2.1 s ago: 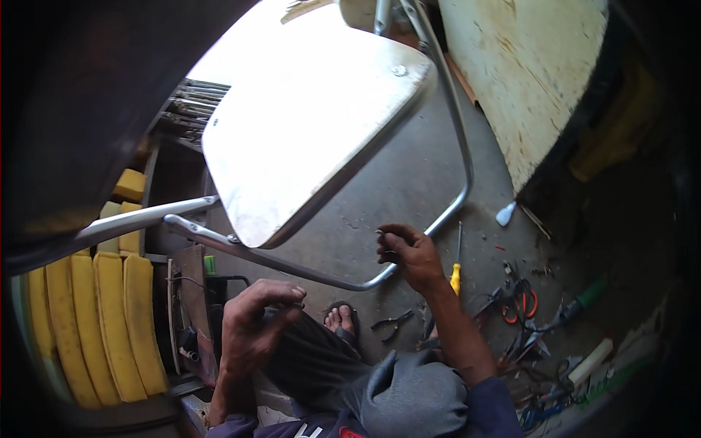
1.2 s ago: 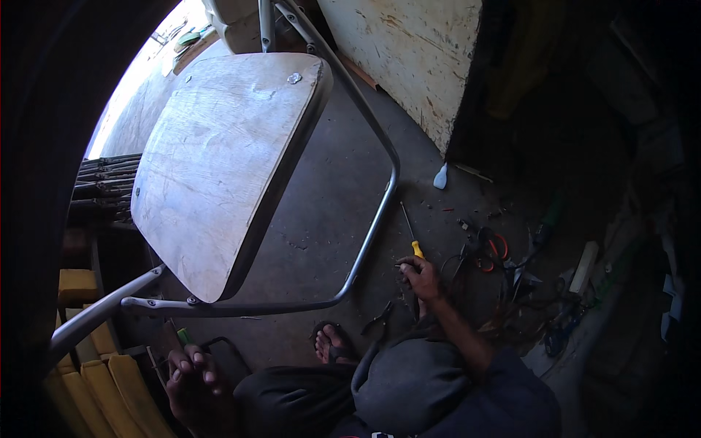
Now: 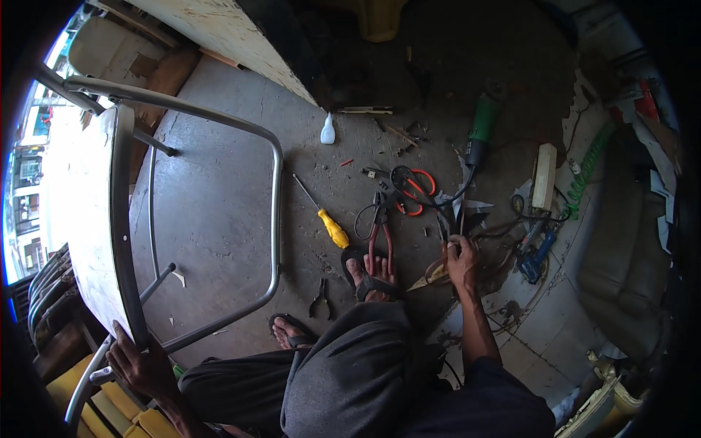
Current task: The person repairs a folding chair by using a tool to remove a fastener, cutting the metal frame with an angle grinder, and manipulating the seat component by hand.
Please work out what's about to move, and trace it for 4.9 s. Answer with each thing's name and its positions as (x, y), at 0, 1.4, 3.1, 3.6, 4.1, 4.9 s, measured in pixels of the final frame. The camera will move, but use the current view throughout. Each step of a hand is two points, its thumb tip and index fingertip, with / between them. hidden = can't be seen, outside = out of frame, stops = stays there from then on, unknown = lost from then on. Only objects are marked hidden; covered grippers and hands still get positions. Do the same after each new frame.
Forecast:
metal folding chair with wooden seat: (104, 224) (102, 248) hidden hidden (77, 266) (74, 273)
left hand: (134, 340)/(112, 322) (141, 368)/(115, 350) unknown
right hand: (451, 243)/(452, 237) (292, 254)/(300, 226) (427, 299)/(430, 291) (446, 303)/(446, 297) (438, 293)/(441, 292) (444, 252)/(448, 250)

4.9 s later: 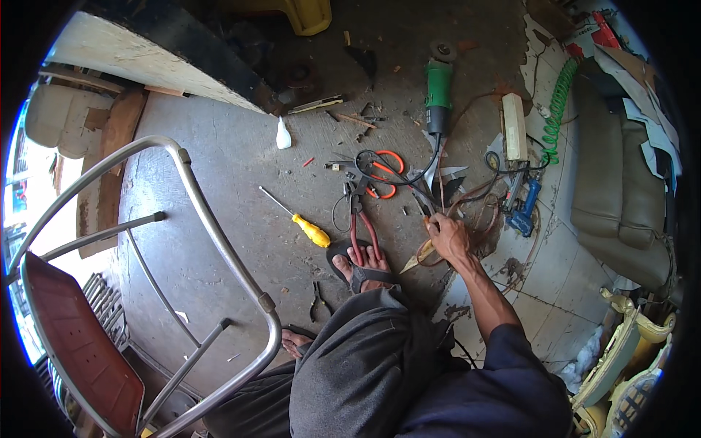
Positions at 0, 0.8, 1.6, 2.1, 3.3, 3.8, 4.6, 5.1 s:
metal folding chair with wooden seat: (82, 342) (83, 364) (92, 373) (96, 380) (88, 375) (82, 365) (74, 360) (95, 383)
flat metal file: (425, 212) hidden (260, 209) (120, 411) (121, 407) (124, 402) (125, 386) (126, 395)
left hand: (116, 423)/(106, 424) (133, 428)/(116, 426) (120, 428)/(105, 426) (118, 427)/(107, 426) (124, 429)/(118, 434) stops
right hand: (430, 226)/(433, 223) (350, 207)/(368, 184) (298, 238)/(287, 211) (143, 410)/(136, 401) (127, 399)/(124, 400) (135, 393)/(130, 394) (143, 377)/(142, 372) (134, 382)/(128, 373)

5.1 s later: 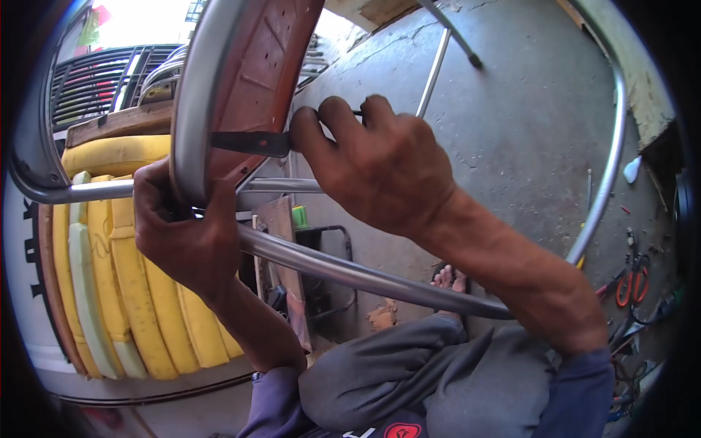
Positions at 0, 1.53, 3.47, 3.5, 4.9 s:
metal folding chair with wooden seat: (246, 82) (472, 52) (374, 7) (377, 5) outside
small metal T-nut: hidden (450, 161) (474, 123) (465, 130) (450, 121)
left hand: (215, 177)/(187, 169) (459, 195)/(462, 172) (410, 255)/(415, 235) (412, 256)/(418, 238) (112, 199)/(187, 111)
right hand: (315, 144)/(325, 126) (537, 225)/(555, 204) (491, 114)/(499, 79) (492, 123)/(494, 85) (590, 302)/(594, 305)

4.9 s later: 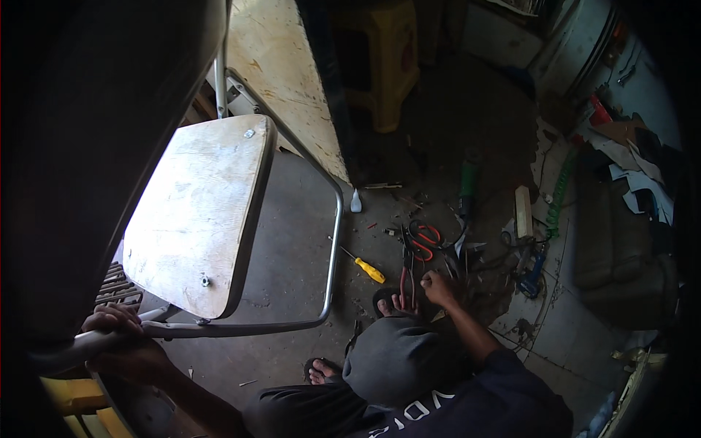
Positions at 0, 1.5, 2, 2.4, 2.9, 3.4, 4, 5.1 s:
metal folding chair with wooden seat: (199, 214) (92, 316) (91, 318) (92, 317) (93, 316) (94, 317) (93, 318) (203, 229)
flat metal file: hidden (222, 290) (215, 277) (217, 288) (226, 291) (225, 256) (232, 294) hidden
red-handled pliers: (407, 276) (407, 276) (407, 276) (407, 276) (407, 276) (407, 276) hidden (431, 268)
left hand: (85, 366)/(111, 316) (102, 343)/(128, 312) (103, 348)/(128, 314) (104, 348)/(129, 312) (105, 341)/(129, 314) (106, 340)/(130, 311) (105, 344)/(130, 313) (240, 309)/(206, 293)
right hand: (419, 283)/(425, 279) (251, 295)/(207, 276) (248, 289)/(205, 265) (245, 285)/(205, 266) (250, 284)/(208, 268) (264, 288)/(224, 270) (264, 291)/(218, 275) (433, 275)/(433, 262)

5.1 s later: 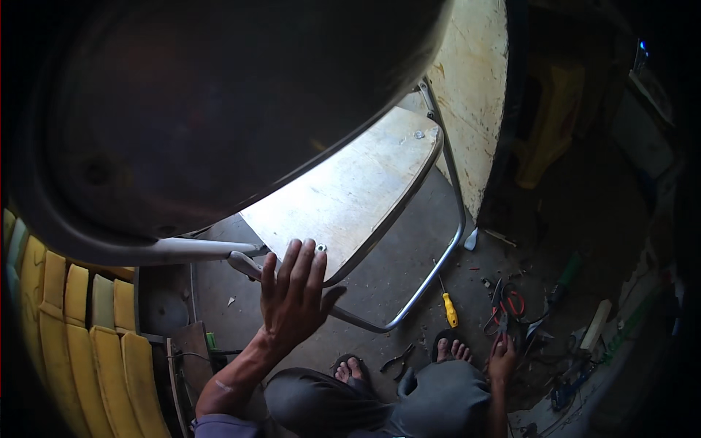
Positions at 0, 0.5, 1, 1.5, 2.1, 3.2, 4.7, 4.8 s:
metal folding chair with wooden seat: (345, 197) (322, 167) (245, 168) (243, 175) (275, 159) (247, 150) (351, 189) (351, 189)
red-handled pliers: (503, 334) hidden hidden hidden (504, 351) stops
left hand: (338, 285)/(318, 255) (269, 245)/(272, 215) (220, 229)/(212, 199) (191, 214)/(183, 205) (179, 195)/(147, 191) (197, 201)/(180, 184) (427, 320)/(446, 303) (440, 315)/(453, 301)
right hand: (499, 341)/(506, 330) (447, 317)/(452, 302) (416, 271)/(411, 275) (430, 259)/(421, 264) (422, 266)/(416, 267) (475, 285)/(479, 281) (463, 314)/(466, 306) (455, 316)/(457, 309)

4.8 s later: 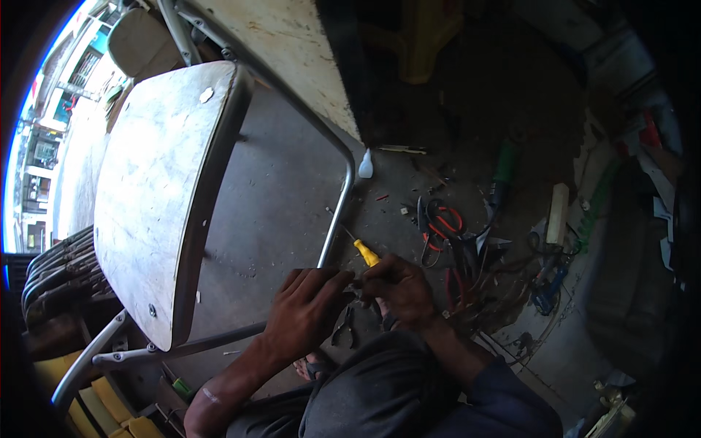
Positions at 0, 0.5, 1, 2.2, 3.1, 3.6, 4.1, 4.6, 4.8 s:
flat metal file: hidden hidden (457, 256) (373, 315) (377, 317) (375, 316) (377, 322) (393, 221) hidden
small metal bolt: (358, 284) (339, 293) (328, 280) (330, 301) hidden hidden hidden hidden hidden
left hand: (338, 299)/(343, 280) (330, 302)/(335, 297) (320, 288)/(318, 282) (312, 310)/(324, 299) (329, 324)/(322, 322) (333, 321)/(329, 315) (333, 331)/(331, 328) (291, 388)/(307, 379) (273, 364)/(283, 355)
right hand: (362, 286)/(362, 276) (345, 294)/(341, 293) (442, 284)/(455, 271) (396, 340)/(383, 315) (394, 328)/(381, 316) (393, 335)/(386, 327) (393, 340)/(383, 327) (398, 243)/(402, 236) (418, 235)/(421, 227)

